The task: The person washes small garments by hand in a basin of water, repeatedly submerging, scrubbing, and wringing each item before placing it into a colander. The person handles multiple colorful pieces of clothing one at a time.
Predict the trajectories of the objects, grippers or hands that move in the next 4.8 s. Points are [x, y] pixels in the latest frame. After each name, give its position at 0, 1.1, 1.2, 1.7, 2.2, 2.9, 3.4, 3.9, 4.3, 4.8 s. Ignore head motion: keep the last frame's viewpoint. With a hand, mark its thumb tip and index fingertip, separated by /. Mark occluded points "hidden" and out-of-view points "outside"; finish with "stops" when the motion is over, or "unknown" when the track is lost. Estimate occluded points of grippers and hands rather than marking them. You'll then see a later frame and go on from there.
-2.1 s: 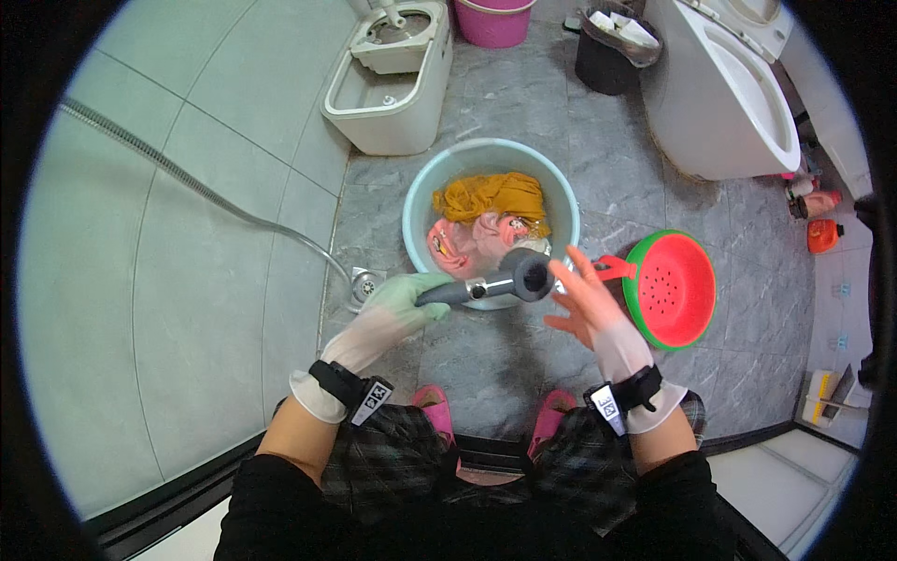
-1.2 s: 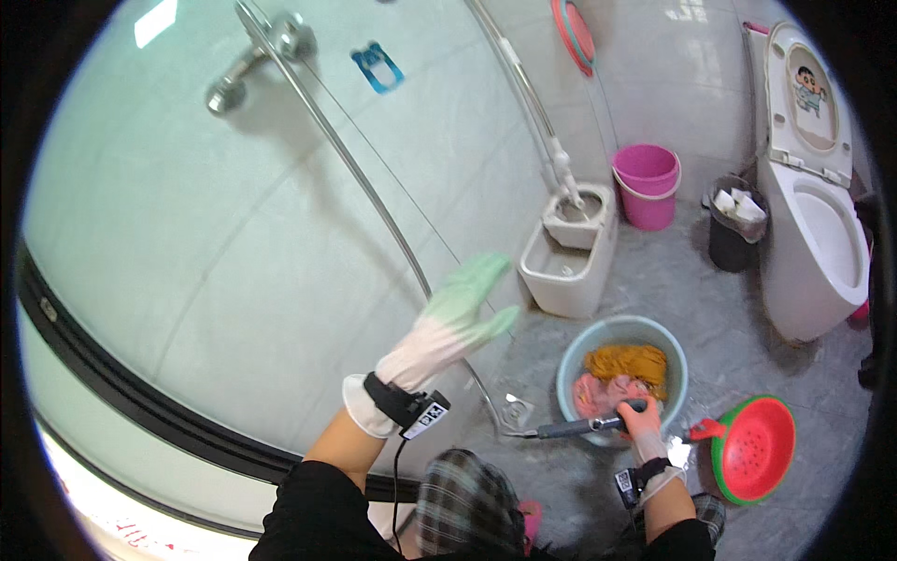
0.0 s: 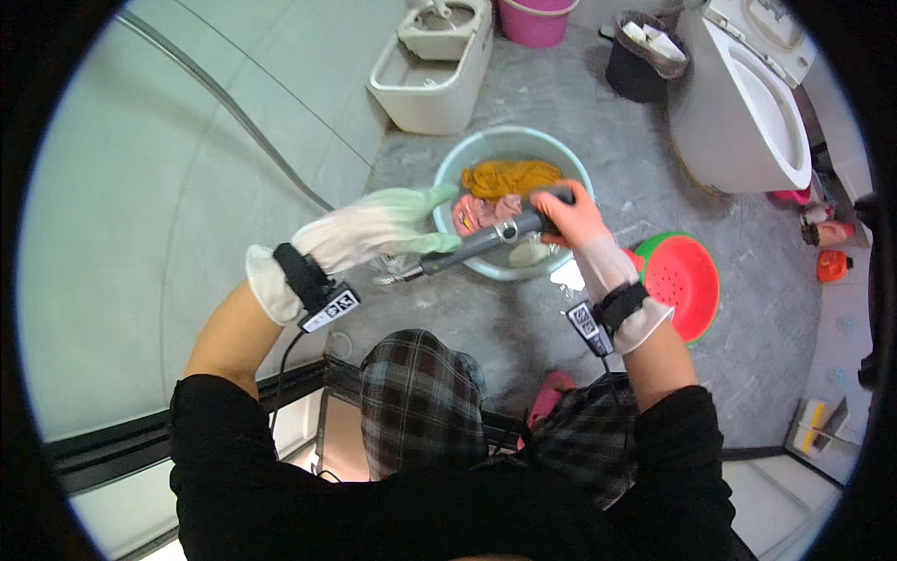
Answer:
gray handheld shower head: [510, 229] [393, 233] [395, 238] [403, 252] stops
light blue wash basin: [513, 202] [514, 234] [518, 244] [519, 275] stops
plain pale pink garment: [505, 209] [517, 244] [521, 258] [525, 288] [510, 299] [510, 294] [501, 279] [518, 283] [523, 292] [513, 310]
white sock: [527, 254] [530, 288] [535, 301] [534, 333] [518, 331] stops
white sock: hidden [549, 264] [554, 277] [557, 306] hidden hidden hidden hidden hidden hidden
left hand: [449, 247]/[447, 193] [393, 262]/[384, 253] [394, 266]/[383, 258] [402, 257]/[392, 248] [477, 307]/[490, 282] [468, 306]/[465, 279] [501, 287]/[510, 259] [498, 282]/[497, 289] [496, 279]/[495, 281] [489, 302]/[493, 295]
right hand: [534, 201]/[547, 191] [541, 303]/[538, 304] [548, 313]/[544, 314] [550, 351]/[550, 364] [515, 303]/[509, 285] [523, 304]/[526, 288] [497, 269]/[502, 268] [518, 262]/[517, 280] [551, 296]/[550, 288] [528, 298]/[520, 282]

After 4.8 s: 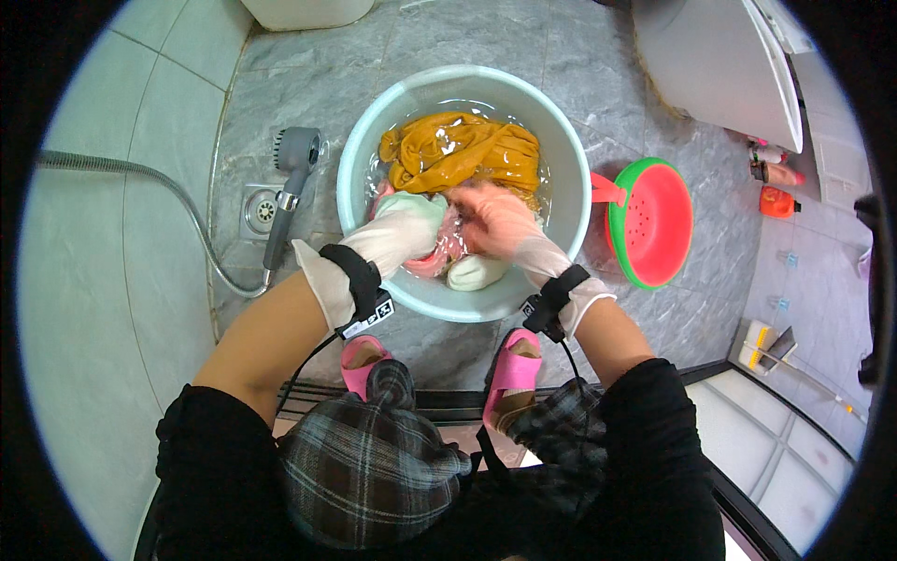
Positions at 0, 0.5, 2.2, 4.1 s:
plain pale pink garment: [451, 229] [454, 222] [434, 206] [473, 168]
left hand: [422, 226]/[425, 215] [422, 231]/[416, 228] [423, 172]/[419, 192] [403, 176]/[408, 165]
right hand: [476, 217]/[463, 195] [465, 234]/[451, 222] [472, 232]/[468, 207] [533, 162]/[534, 162]

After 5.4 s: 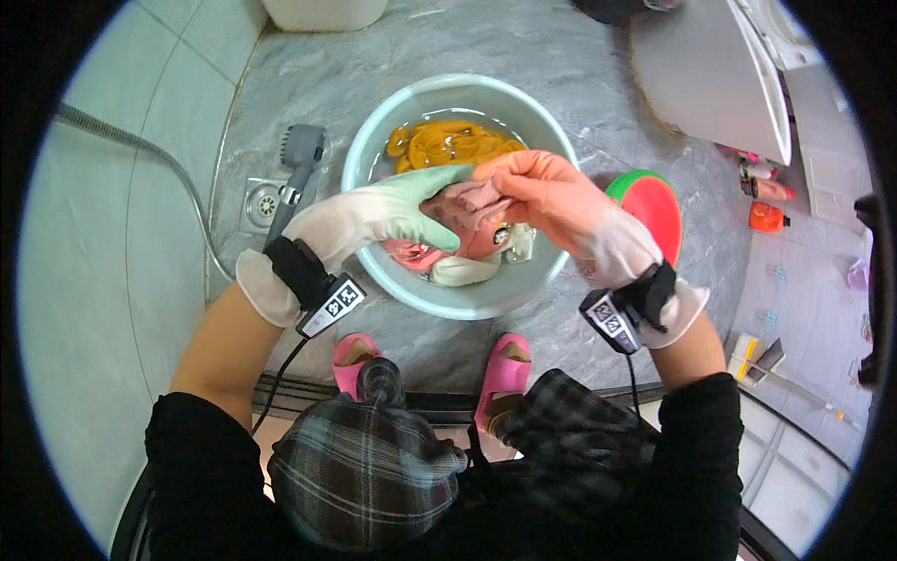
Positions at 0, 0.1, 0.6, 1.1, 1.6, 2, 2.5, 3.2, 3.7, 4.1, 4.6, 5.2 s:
plain pale pink garment: [468, 208] [490, 191] [505, 135] [477, 169] [469, 188] [479, 188] [478, 202] [467, 207] [485, 204] [469, 204] [447, 205] [438, 211]
left hand: [449, 237]/[471, 177] [479, 227]/[494, 185] [480, 127]/[499, 164] [477, 191]/[487, 187] [494, 231]/[499, 222] [473, 203]/[462, 192] [476, 215]/[465, 206] [467, 241]/[458, 246] [463, 211]/[467, 168] [463, 210]/[464, 212] [480, 261]/[465, 244] [438, 215]/[426, 200]
right hand: [497, 179]/[476, 183] [527, 163]/[505, 166] [560, 124]/[534, 115] [527, 207]/[508, 141] [467, 199]/[468, 168] [482, 194]/[497, 194] [464, 220]/[459, 226] [472, 214]/[447, 201] [477, 195]/[482, 214] [495, 221]/[487, 155] [461, 223]/[469, 212] [426, 244]/[437, 243]

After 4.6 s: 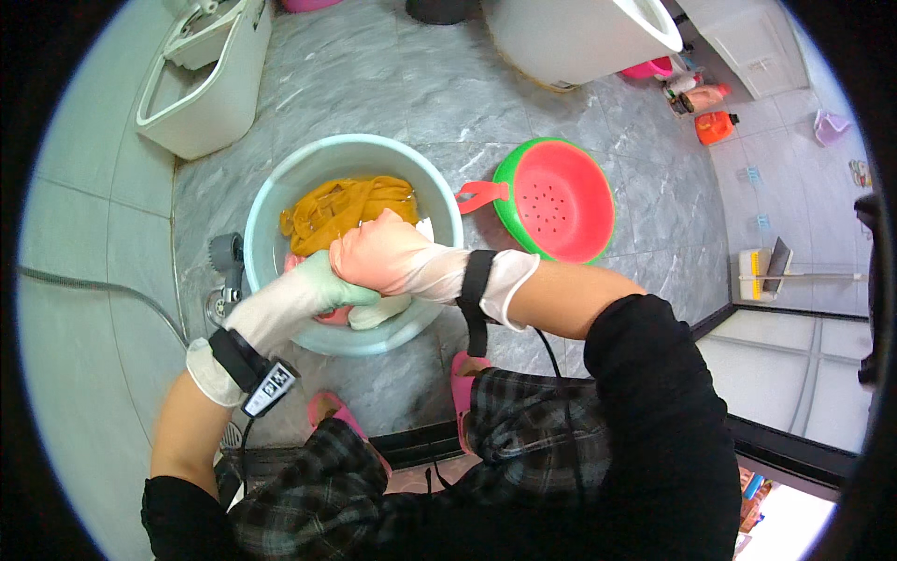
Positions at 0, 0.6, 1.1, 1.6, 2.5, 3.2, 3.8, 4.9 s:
plain pale pink garment: [334, 262] [342, 268] [335, 233] [299, 230] hidden [348, 235] [323, 215] [292, 209]
left hand: [374, 298]/[366, 288] [343, 271]/[332, 261] [344, 258]/[356, 264] [303, 217]/[325, 232] [377, 298]/[376, 286] [363, 260]/[356, 267] [327, 230]/[356, 211] [325, 212]/[312, 207]
right hand: [351, 272]/[356, 260] [342, 299]/[351, 295] [349, 216]/[353, 215] [341, 250]/[314, 223] [349, 256]/[353, 241] [341, 243]/[347, 236] [340, 203]/[332, 189] [333, 249]/[326, 224]

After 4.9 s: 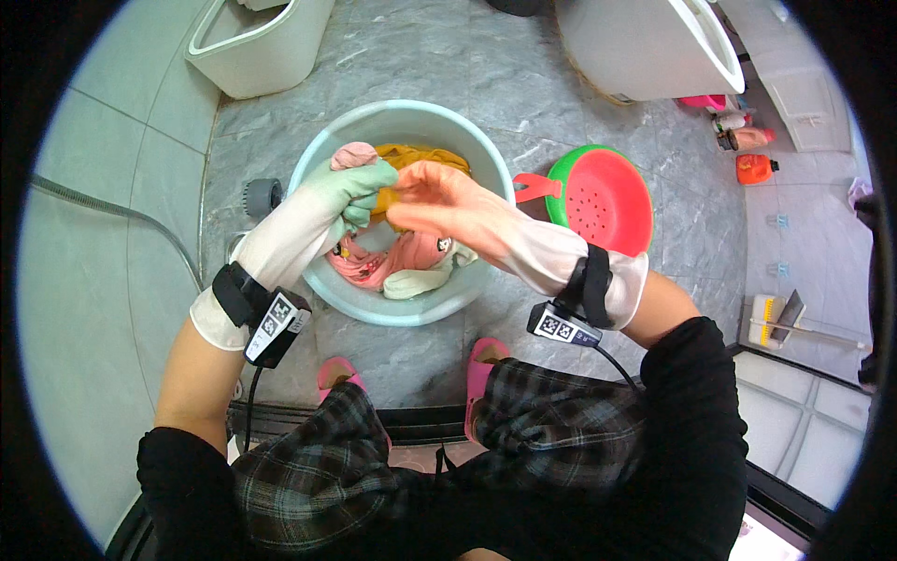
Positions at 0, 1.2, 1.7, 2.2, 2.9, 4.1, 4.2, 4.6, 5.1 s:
plain pale pink garment: [353, 157] hidden hidden hidden [433, 239] [320, 169] [327, 172] [331, 162] [303, 155]
red and green colander: [601, 203] [601, 203] [601, 203] [601, 203] [601, 203] [594, 213] [594, 208] [658, 188] [636, 169]
left hand: [388, 167]/[375, 159] [436, 217]/[432, 206] [420, 186]/[410, 164] [415, 176]/[408, 178] [409, 239]/[404, 234] [346, 176]/[339, 175] [349, 184]/[338, 187] [356, 171]/[346, 166] [334, 161]/[324, 164]
right hand: [395, 204]/[387, 179] [427, 158]/[416, 151] [429, 180]/[433, 169] [395, 210]/[388, 196] [400, 286]/[414, 287] [594, 264]/[589, 267] [599, 252]/[592, 251] [692, 163]/[689, 174] [671, 143]/[666, 152]

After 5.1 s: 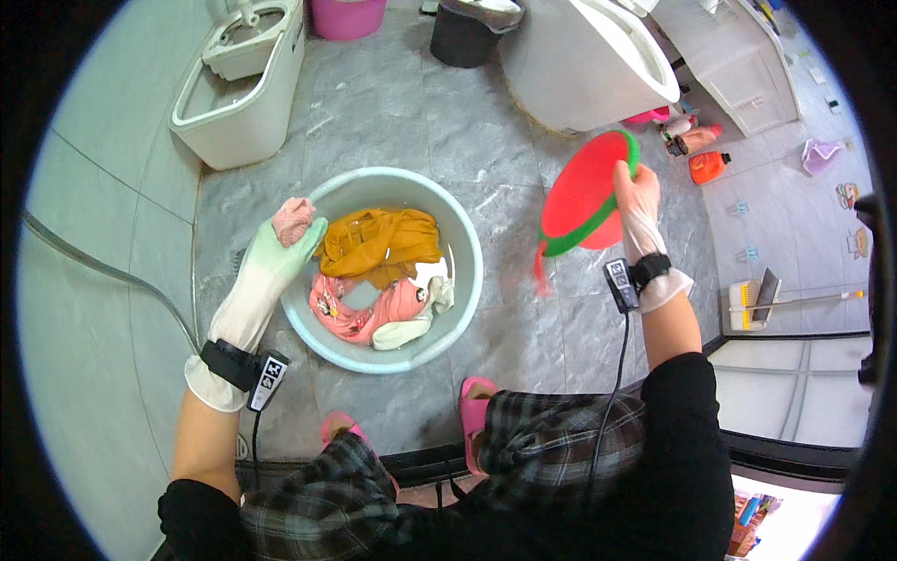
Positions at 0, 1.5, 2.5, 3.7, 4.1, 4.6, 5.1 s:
plain pale pink garment: [292, 220] [499, 236] hidden hidden hidden hidden [518, 318]
red and green colander: [590, 194] [527, 280] stops
white sock: [401, 332] [401, 332] [367, 287] [351, 266] [349, 257] [347, 244] [358, 235]
white sock: [442, 293] [442, 293] [442, 293] [431, 320] [412, 268] [404, 262] [419, 241]
left hand: [320, 224]/[310, 227] [420, 239]/[440, 261] [352, 267]/[365, 270] [338, 237]/[357, 244] [329, 227]/[357, 228] [321, 209]/[351, 207] [326, 259]/[326, 265]
right hand: [619, 164]/[616, 173] [497, 256]/[491, 237] [451, 317]/[455, 295] [445, 327]/[436, 316] [415, 273]/[406, 268] [403, 261]/[381, 232] [414, 212]/[404, 197]

